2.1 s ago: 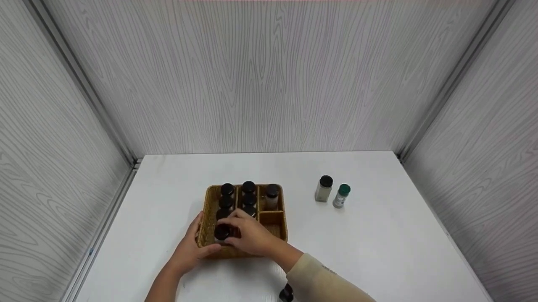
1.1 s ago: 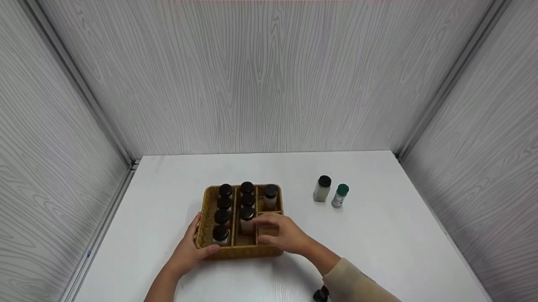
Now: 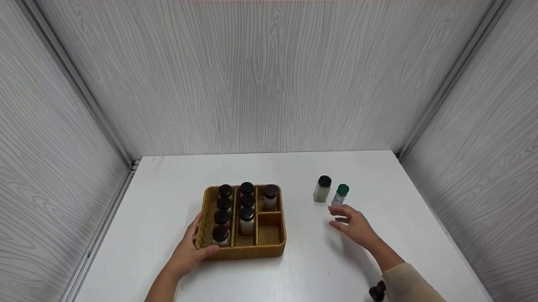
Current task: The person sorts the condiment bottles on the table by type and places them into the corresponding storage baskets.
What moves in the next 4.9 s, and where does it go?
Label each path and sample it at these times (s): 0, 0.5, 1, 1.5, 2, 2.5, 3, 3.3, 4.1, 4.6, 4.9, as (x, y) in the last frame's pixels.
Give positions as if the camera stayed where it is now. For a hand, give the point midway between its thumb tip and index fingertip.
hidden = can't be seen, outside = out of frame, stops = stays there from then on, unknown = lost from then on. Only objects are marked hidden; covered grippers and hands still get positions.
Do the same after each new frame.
small green-capped spice bottle: (340, 195) (340, 195) (340, 195) (340, 195) (340, 196) (341, 197) (339, 202) (337, 202) (321, 204) (298, 213) (284, 216)
right hand: (325, 211) (345, 203) (344, 187) (337, 184) (336, 185) (336, 186) (334, 189) (332, 189) (315, 191) (292, 200) (279, 203)

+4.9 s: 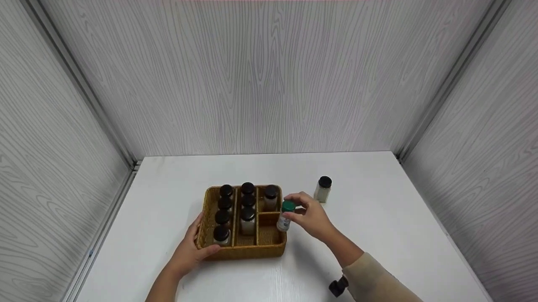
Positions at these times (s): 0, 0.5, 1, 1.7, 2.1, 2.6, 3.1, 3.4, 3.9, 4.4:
small green-capped spice bottle: (285, 216) (274, 219) (272, 221) (271, 223) stops
right hand: (279, 203) (266, 205) (264, 209) (263, 215) (263, 216) (263, 216) (270, 210) (280, 204) (304, 203) (326, 197)

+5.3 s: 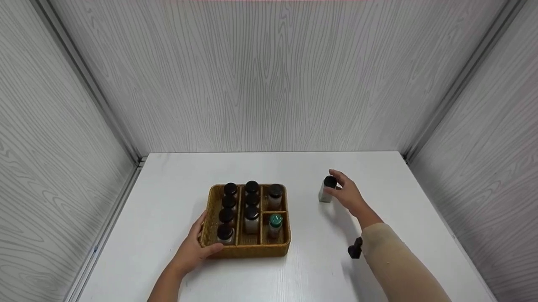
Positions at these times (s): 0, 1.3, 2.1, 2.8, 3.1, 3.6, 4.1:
black-capped spice bottle: (327, 190) (327, 190) (329, 197) (321, 202) (316, 205) (309, 209) (291, 218)
right hand: (323, 176) (322, 178) (323, 184) (314, 189) (310, 192) (302, 195) (282, 204)

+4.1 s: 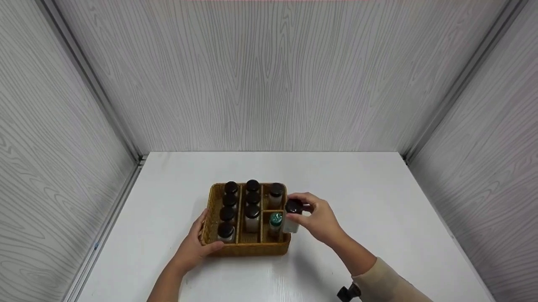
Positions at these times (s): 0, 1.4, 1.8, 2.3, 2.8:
black-capped spice bottle: (292, 216) (254, 229) stops
right hand: (283, 203) (245, 220) stops

